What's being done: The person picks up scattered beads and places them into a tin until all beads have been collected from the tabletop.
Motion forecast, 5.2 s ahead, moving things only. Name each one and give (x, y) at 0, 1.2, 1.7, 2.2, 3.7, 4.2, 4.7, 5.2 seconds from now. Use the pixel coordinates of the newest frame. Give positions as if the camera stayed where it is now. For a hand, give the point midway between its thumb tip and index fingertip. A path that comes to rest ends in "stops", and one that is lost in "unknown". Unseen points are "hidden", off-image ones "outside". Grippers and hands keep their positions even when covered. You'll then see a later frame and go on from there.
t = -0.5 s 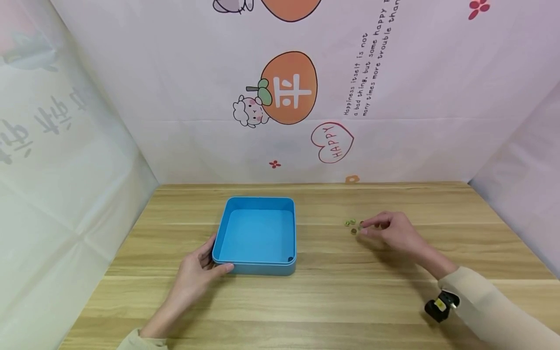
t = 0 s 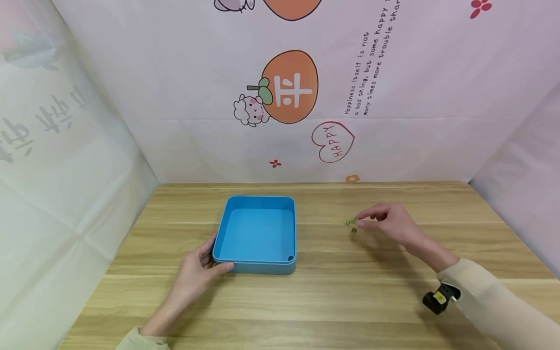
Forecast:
green glass bead: (355, 221) (327, 200) (309, 195) (287, 195) (250, 216) (247, 219) (247, 219) (260, 231)
right hand: (362, 221) (333, 202) (315, 196) (293, 196) (257, 216) (254, 219) (254, 219) (256, 213)

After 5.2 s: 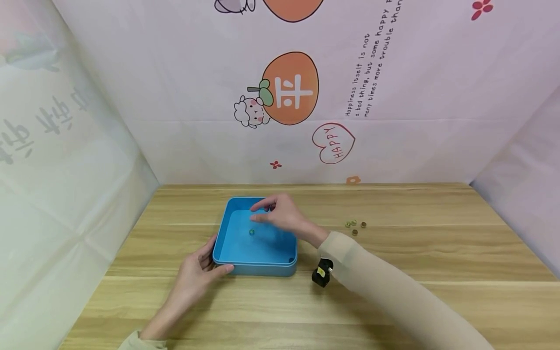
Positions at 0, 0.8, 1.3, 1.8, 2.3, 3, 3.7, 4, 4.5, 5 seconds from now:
brown glass bead: (363, 225) (363, 225) (363, 225) (363, 225) (363, 225) (363, 224) (363, 225) (363, 225) (357, 223) (347, 216)
right hand: (256, 215) (319, 215) (351, 220) (373, 221) (373, 223) (369, 225) (368, 226) (369, 226) (363, 223) (353, 217)

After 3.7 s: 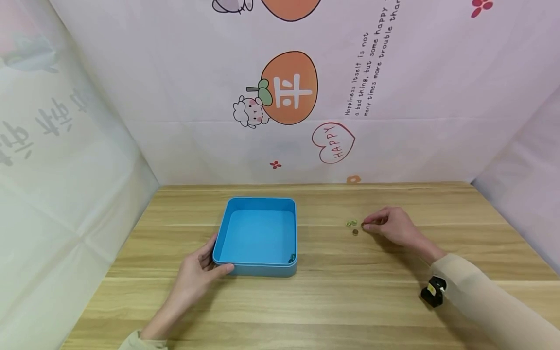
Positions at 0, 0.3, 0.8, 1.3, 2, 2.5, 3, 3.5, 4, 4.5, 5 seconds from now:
brown glass bead: (363, 225) (363, 225) (357, 223) (347, 216) (323, 207) (301, 203) (283, 204) (267, 208) (259, 214) (255, 218) (252, 220)
right hand: (369, 225) (369, 226) (363, 223) (353, 217) (329, 208) (307, 204) (289, 205) (272, 209) (264, 214) (260, 217) (258, 218)

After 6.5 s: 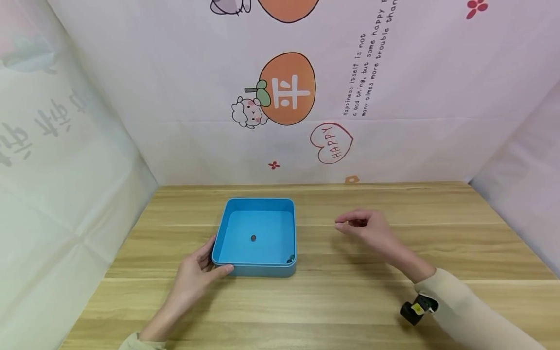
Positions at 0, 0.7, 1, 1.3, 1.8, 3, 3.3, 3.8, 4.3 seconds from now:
right hand: (342, 225) (370, 227) (371, 228) (367, 228) (365, 228) (359, 231) (359, 232) (358, 232) (353, 226)

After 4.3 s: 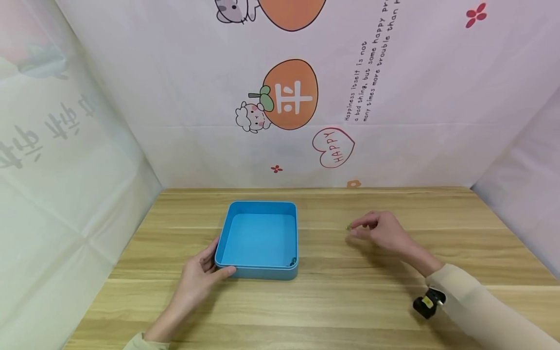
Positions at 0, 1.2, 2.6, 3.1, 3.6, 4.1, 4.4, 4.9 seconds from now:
brown glass bead: (349, 228) (313, 209) (264, 215) (256, 221) (252, 226) (253, 247) stops
right hand: (355, 229) (320, 211) (269, 216) (262, 220) (259, 224) (277, 218) (304, 214) (340, 216)

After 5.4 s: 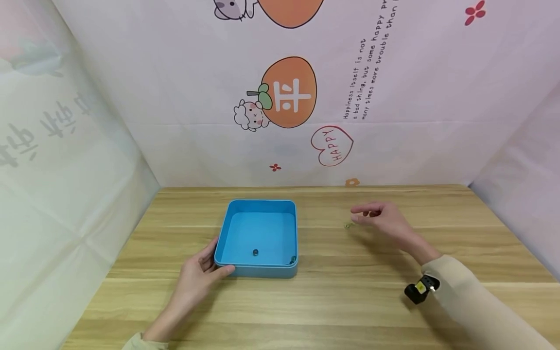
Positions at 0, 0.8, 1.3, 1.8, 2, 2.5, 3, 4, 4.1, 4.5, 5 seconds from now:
pale green glass bead: (353, 225) (353, 225) (352, 225) (352, 225) (352, 225) (355, 226) (356, 224) (343, 212) (340, 210) (327, 204) (306, 200)
right hand: (358, 215) (360, 223) (358, 224) (358, 225) (358, 226) (362, 226) (363, 224) (348, 213) (346, 212) (333, 206) (311, 201)

